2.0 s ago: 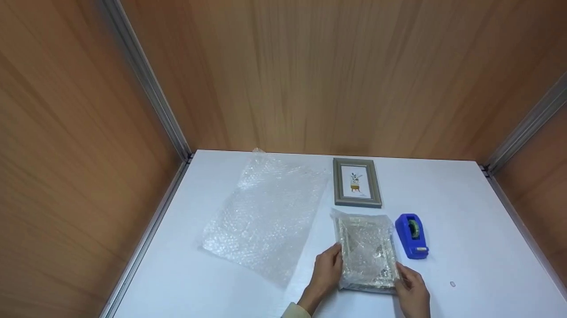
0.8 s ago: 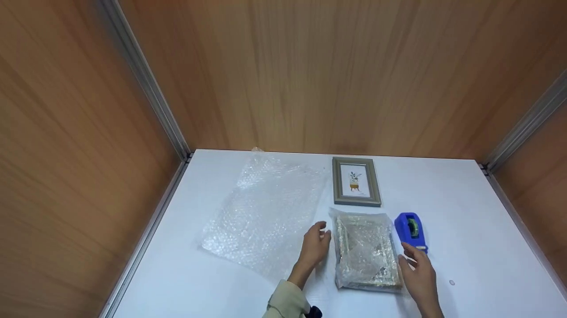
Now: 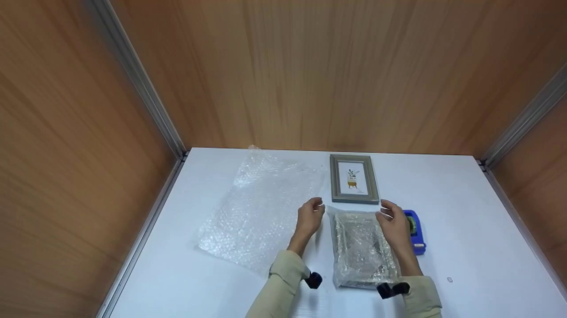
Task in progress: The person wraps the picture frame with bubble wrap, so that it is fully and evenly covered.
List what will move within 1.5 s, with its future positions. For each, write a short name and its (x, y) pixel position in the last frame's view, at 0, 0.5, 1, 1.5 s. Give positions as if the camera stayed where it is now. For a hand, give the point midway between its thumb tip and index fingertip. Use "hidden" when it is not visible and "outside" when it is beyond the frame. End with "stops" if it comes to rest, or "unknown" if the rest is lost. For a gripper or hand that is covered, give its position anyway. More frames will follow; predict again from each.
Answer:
left hand: (318, 202) (321, 196) (328, 195) (333, 196)
right hand: (375, 208) (373, 200) stops

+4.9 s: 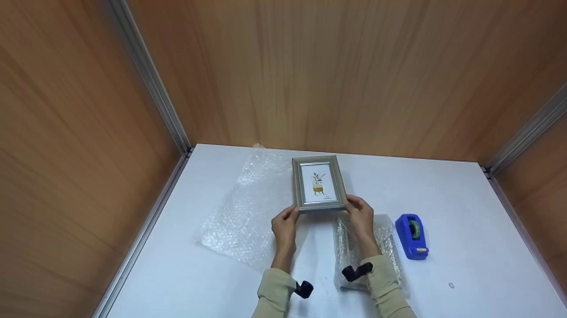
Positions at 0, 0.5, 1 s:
grey picture frame with plant print: (319, 184) (299, 189) (286, 195)
left hand: (293, 207) (275, 216) (264, 224)
right hand: (341, 198) (323, 201) (310, 205)

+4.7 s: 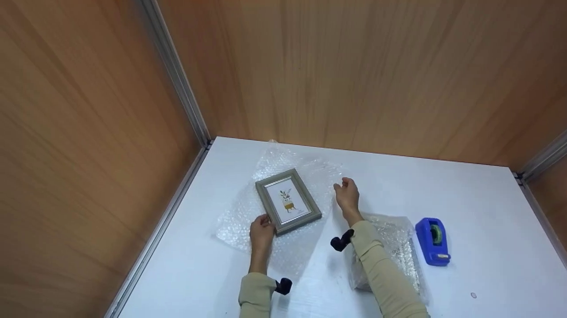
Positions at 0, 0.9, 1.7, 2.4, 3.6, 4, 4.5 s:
clear bubble wrap sheet: (261, 211) (262, 211) (264, 211) (267, 210) (277, 212) (281, 210) (285, 205)
left hand: (267, 218) (266, 220) (267, 220) (260, 218) (240, 215) (258, 202) (280, 195)
right hand: (335, 181) (318, 187) (299, 199) (297, 206) stops

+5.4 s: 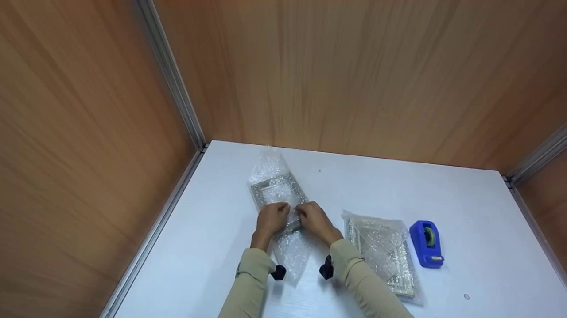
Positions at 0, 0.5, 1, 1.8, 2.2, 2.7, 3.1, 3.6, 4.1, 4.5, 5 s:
left hand: (284, 206) (285, 212) (285, 216) (285, 217) (283, 215) (283, 212) (278, 201) (283, 205) (283, 209) (274, 209) (265, 207)
right hand: (294, 212) (296, 210) (301, 223) (300, 249) (294, 236) (286, 216) (284, 211) stops

